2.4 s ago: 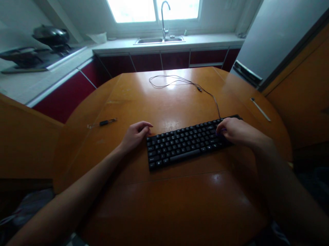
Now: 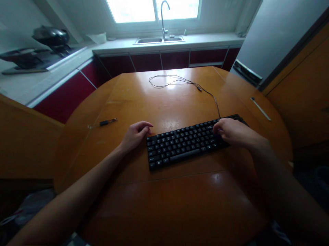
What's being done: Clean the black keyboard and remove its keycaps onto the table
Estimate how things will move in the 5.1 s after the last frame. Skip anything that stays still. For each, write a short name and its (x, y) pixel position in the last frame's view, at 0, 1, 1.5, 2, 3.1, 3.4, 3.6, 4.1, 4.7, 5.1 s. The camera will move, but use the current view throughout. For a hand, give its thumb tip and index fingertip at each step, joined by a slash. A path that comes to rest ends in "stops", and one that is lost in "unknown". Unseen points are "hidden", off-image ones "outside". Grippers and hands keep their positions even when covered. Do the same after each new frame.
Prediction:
purple cleaning cloth: (218, 135) (214, 135) (214, 135) (215, 132) (217, 134) (231, 112) (229, 113) (222, 123) (226, 121) (227, 121)
right hand: (221, 134)/(215, 136) (216, 134)/(211, 138) (216, 135)/(212, 138) (215, 130)/(211, 132) (219, 134)/(215, 135) (229, 115)/(225, 115) (226, 116)/(223, 116) (224, 123)/(220, 124) (233, 122)/(224, 121) (231, 121)/(223, 122)

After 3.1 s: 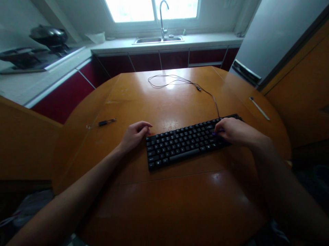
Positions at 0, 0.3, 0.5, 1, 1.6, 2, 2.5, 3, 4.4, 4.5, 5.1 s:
purple cleaning cloth: (216, 134) (230, 112) (228, 113) (221, 122) (226, 121) (227, 121) (224, 130) (212, 121) (221, 117) (223, 117) (223, 127)
right hand: (218, 134)/(214, 135) (228, 114)/(225, 115) (226, 116)/(222, 116) (223, 122)/(219, 123) (232, 122)/(224, 121) (230, 121)/(222, 122) (226, 127)/(220, 128) (214, 117)/(208, 120) (224, 119)/(217, 117) (225, 119)/(219, 117) (227, 128)/(218, 128)

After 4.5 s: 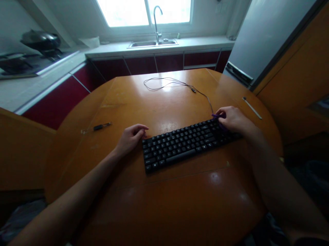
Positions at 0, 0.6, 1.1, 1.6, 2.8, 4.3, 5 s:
purple cleaning cloth: (218, 117) (218, 127) (215, 121) (213, 128) (228, 117) stops
right hand: (220, 119)/(214, 117) (222, 128)/(213, 128) (217, 122)/(210, 123) (219, 128)/(209, 130) (231, 121)/(224, 119) stops

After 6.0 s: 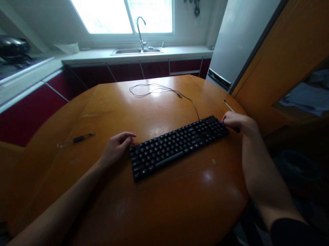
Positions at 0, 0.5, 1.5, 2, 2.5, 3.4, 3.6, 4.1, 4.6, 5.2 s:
purple cleaning cloth: (225, 124) (232, 127) (223, 117) (225, 97) (215, 103) (218, 107) stops
black-handled wire keycap puller: (79, 139) (79, 139) (79, 139) (79, 139) (79, 139) (85, 140) (84, 139) (125, 137) (127, 136) (130, 142)
left hand: (132, 138)/(135, 137) (133, 138)/(136, 137) (133, 137)/(135, 137) (132, 137)/(135, 137) (132, 138)/(135, 138) (91, 139)/(87, 132) (89, 142)/(92, 136) (132, 138)/(133, 131) (121, 134)/(127, 130) (127, 136)/(132, 133)
right hand: (223, 126)/(225, 128) (227, 129)/(227, 130) (220, 116)/(217, 113) (222, 97)/(222, 94) (214, 106)/(214, 104) (184, 121)/(181, 120) (180, 127)/(176, 128) (158, 141)/(155, 141) (131, 130)/(137, 140) (136, 138)/(137, 143)

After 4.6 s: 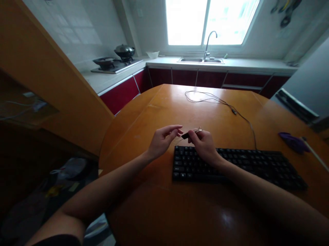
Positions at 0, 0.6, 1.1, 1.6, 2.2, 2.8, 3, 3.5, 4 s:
black-handled wire keycap puller: (186, 136) (185, 142) (183, 142) (184, 141) (189, 135) (191, 134) (192, 133) stops
black keycap: (177, 148) (177, 148) (177, 148) (177, 148) (180, 144) (182, 141) (182, 140) (182, 140) (175, 128)
left hand: (178, 131)/(182, 128) (178, 133)/(182, 132) (177, 136)/(182, 135) (179, 138)/(183, 137) (182, 137)/(185, 138) (183, 144)/(185, 135) (184, 143)/(184, 138) (182, 141)/(188, 138) (176, 132)/(177, 128)
right hand: (188, 131)/(187, 141) (187, 139)/(186, 143) (181, 145)/(178, 146) (181, 145)/(178, 146) (186, 136)/(186, 143) (188, 134)/(186, 138) (189, 132)/(187, 137) (190, 130)/(189, 137) (191, 129)/(189, 138)

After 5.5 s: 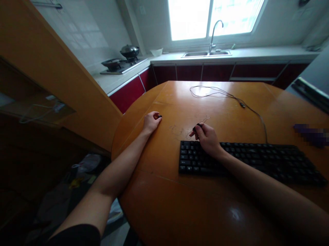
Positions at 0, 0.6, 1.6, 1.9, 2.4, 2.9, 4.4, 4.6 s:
black-handled wire keycap puller: (197, 127) (198, 126) (199, 126) (199, 127) (192, 135) (195, 131) (198, 126) (199, 126)
black keycap: hidden hidden hidden (192, 143) (192, 143) (192, 142) (191, 136) (191, 135)
left hand: (161, 118)/(160, 115) (161, 117)/(159, 113) (160, 115)/(159, 110) (175, 122)/(177, 121) (184, 131)/(186, 133) (187, 135)/(189, 135) (190, 138)/(193, 135) (190, 137)/(194, 134)
right hand: (195, 125)/(193, 133) (196, 124)/(194, 133) (198, 123)/(195, 131) (196, 129)/(196, 135) (192, 136)/(194, 141) (193, 132)/(194, 139) (196, 127)/(195, 132) (197, 125)/(196, 132)

